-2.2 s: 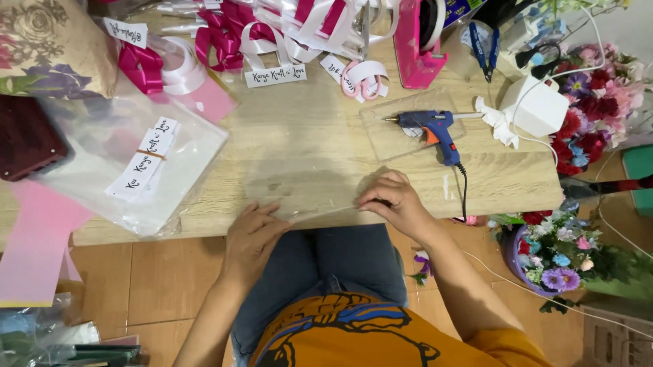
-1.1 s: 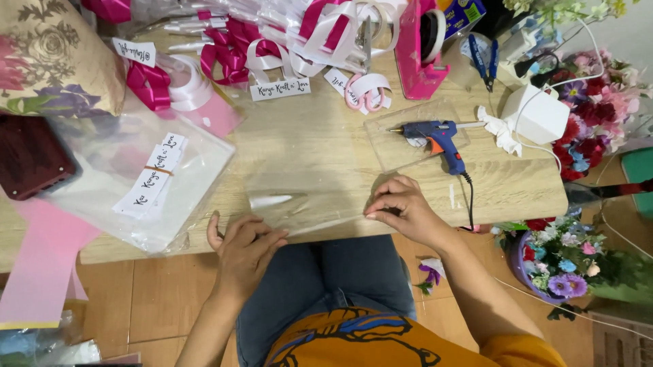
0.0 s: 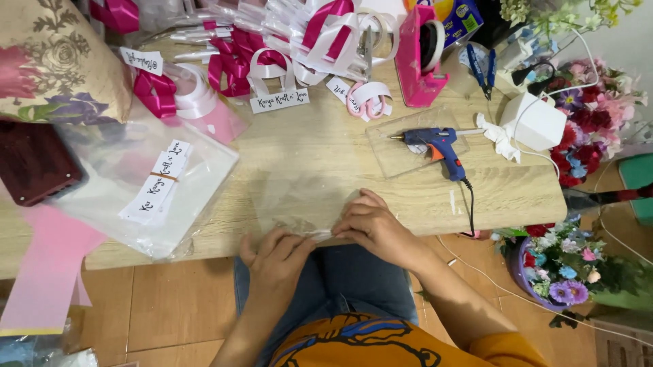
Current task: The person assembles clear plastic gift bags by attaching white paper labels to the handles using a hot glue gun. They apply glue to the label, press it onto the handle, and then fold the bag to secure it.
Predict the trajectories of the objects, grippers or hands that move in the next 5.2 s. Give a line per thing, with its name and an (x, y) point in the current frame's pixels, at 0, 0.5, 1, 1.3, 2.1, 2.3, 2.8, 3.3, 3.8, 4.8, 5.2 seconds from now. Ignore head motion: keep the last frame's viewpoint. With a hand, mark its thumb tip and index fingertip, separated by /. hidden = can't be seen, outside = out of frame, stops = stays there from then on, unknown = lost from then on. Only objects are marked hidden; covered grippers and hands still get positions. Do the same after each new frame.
clear plastic gift bag with white ribbon handle and label: (303, 166) (298, 156) (299, 154) (297, 154) (300, 155) (300, 155) (301, 158) (304, 158) (304, 161) stops
left hand: (307, 246)/(313, 243) (301, 229)/(304, 225) (294, 231)/(295, 228) (288, 229)/(286, 227) (279, 238)/(283, 232) (276, 230)/(274, 230) (281, 241)/(281, 243) (283, 237)/(279, 238) (276, 239)/(283, 245) (277, 245)/(287, 247) (281, 243)/(288, 247)
right hand: (338, 234)/(335, 235) (334, 223)/(333, 217) (349, 211)/(350, 210) (351, 208)/(354, 209) (361, 214)/(359, 211) (361, 215)/(362, 211) (363, 216)/(366, 215) (364, 214)/(369, 214) (364, 218)/(365, 223) stops

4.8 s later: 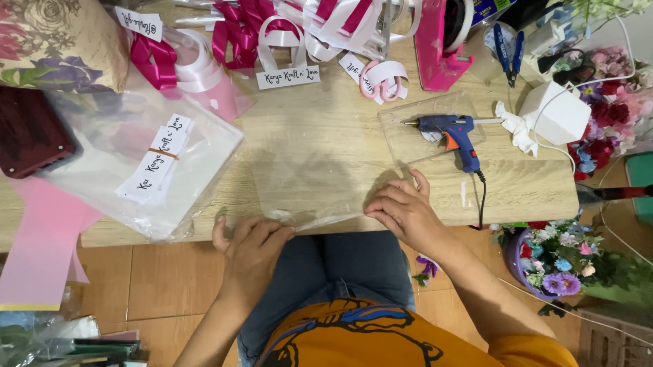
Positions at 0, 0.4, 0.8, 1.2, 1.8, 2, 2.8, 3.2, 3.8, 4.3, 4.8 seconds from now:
left hand: (280, 231)/(290, 234) (283, 230)/(290, 234) (283, 225)/(283, 236) (282, 231)/(280, 228) (283, 225)/(272, 232) (278, 225)/(267, 235) (281, 231)/(298, 223) (284, 224)/(298, 224) (293, 217)/(293, 217) (293, 218)/(304, 221) (301, 230)/(311, 224)
right hand: (368, 212)/(369, 213) (367, 208)/(368, 213) (366, 208)/(368, 207) (363, 212)/(364, 209) (362, 208)/(365, 206) (364, 206)/(366, 203) (363, 206)/(357, 204) (359, 211)/(357, 208) (345, 216)/(351, 207) (347, 210)/(347, 208) (335, 225)/(331, 220)

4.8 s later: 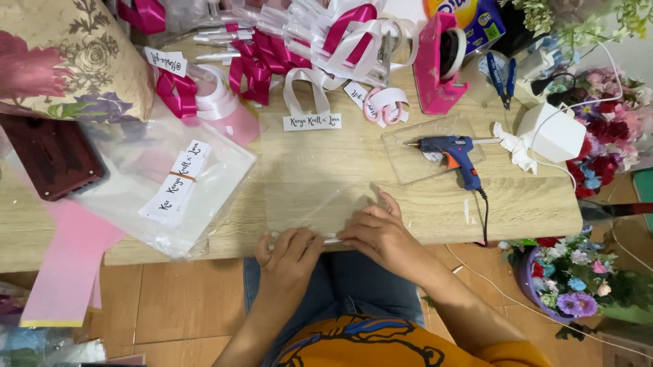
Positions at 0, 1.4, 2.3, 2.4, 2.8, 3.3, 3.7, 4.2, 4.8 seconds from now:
clear plastic gift bag with white ribbon handle and label: (317, 177) (310, 174) (308, 166) (307, 165) (308, 161) (306, 157) (307, 159) (317, 164) (322, 188)
left hand: (312, 247)/(322, 242) (318, 235)/(320, 230) (333, 241)/(316, 217) (331, 239)/(315, 212) (328, 235)/(312, 209) (323, 221)/(308, 197) (319, 221)/(305, 199) (300, 216)/(306, 202) (315, 234)/(321, 224)
right hand: (344, 243)/(340, 238) (338, 222)/(331, 222) (330, 218)/(320, 209) (331, 217)/(322, 205) (324, 218)/(320, 201) (321, 211)/(319, 192) (327, 199)/(321, 192) (333, 202)/(329, 199) (345, 222)/(342, 219)

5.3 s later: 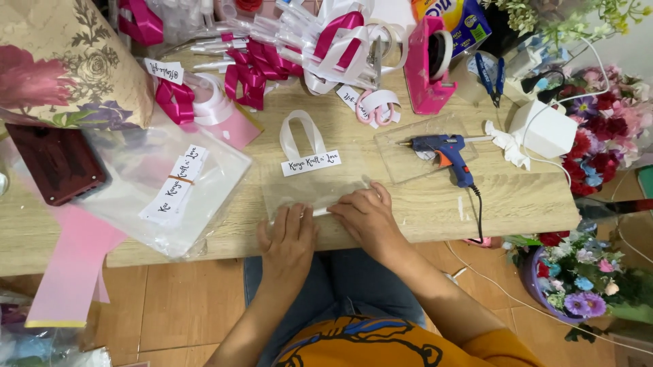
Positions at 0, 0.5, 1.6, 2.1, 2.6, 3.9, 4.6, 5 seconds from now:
clear plastic gift bag with white ribbon handle and label: (315, 183) (315, 176) (313, 170) (316, 165) (313, 162) (329, 188) (345, 196) (353, 199)
left hand: (315, 222)/(309, 209) (330, 226)/(314, 201) (324, 208)/(305, 182) (293, 188)/(300, 180) (285, 175)/(292, 173) (282, 205)/(287, 203) (304, 232)/(308, 219) (311, 232)/(316, 224)
right hand: (335, 212)/(332, 207) (331, 205)/(332, 195) (343, 184)/(344, 174) (340, 177)/(345, 169) (339, 165)/(341, 159) (365, 177)/(368, 168) (381, 189)/(391, 155) (399, 171)/(400, 141)

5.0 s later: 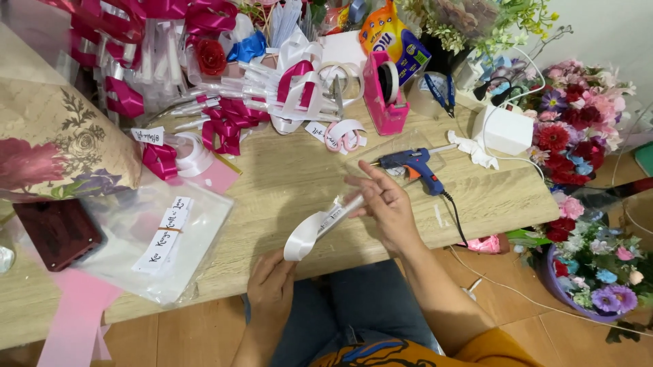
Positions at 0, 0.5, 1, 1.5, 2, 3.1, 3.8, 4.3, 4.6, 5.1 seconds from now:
clear plastic gift bag with white ribbon handle and label: (326, 222) (322, 223) (325, 220) (321, 222) (319, 218) (308, 246) (315, 238) (310, 238) (312, 240) (318, 252)
left hand: (293, 260)/(296, 251) (287, 253)/(290, 246) (294, 251)/(294, 246) (287, 253)/(271, 233) (289, 245)/(268, 221) (257, 218)/(266, 216) (316, 247)/(317, 251) (325, 249)/(312, 242) (328, 249)/(322, 254) (337, 272)/(337, 248)
right hand: (363, 190)/(361, 163) (370, 196)/(357, 193) (353, 198)/(355, 172) (358, 195)/(355, 193) (371, 187)/(368, 181) (353, 200)/(351, 196) (349, 199)/(342, 187) (327, 204)/(331, 207) (326, 211)/(331, 207) (326, 223)/(317, 212)

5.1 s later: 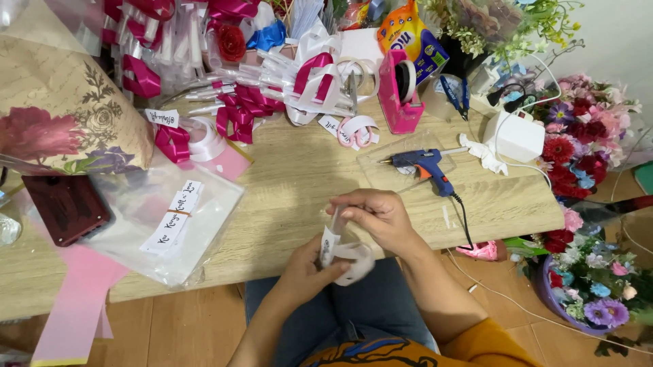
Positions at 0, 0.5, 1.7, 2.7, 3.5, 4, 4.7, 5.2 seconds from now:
clear plastic gift bag with white ribbon handle and label: (331, 243) (339, 242) hidden hidden hidden (395, 116) (358, 203) (349, 201)
left hand: (348, 263)/(348, 241) (342, 240)/(349, 230) (372, 131)/(404, 115) (383, 130)/(410, 105) (387, 125)/(408, 102) (404, 119)/(405, 98) (369, 202)/(362, 205) (356, 200)/(350, 206)
right hand: (342, 213)/(333, 201) (339, 214)/(333, 203) (421, 97)/(420, 103) (421, 105)/(421, 108) (421, 110)/(424, 115) (433, 117)/(437, 113) (405, 178)/(417, 136) (371, 197)/(373, 196)

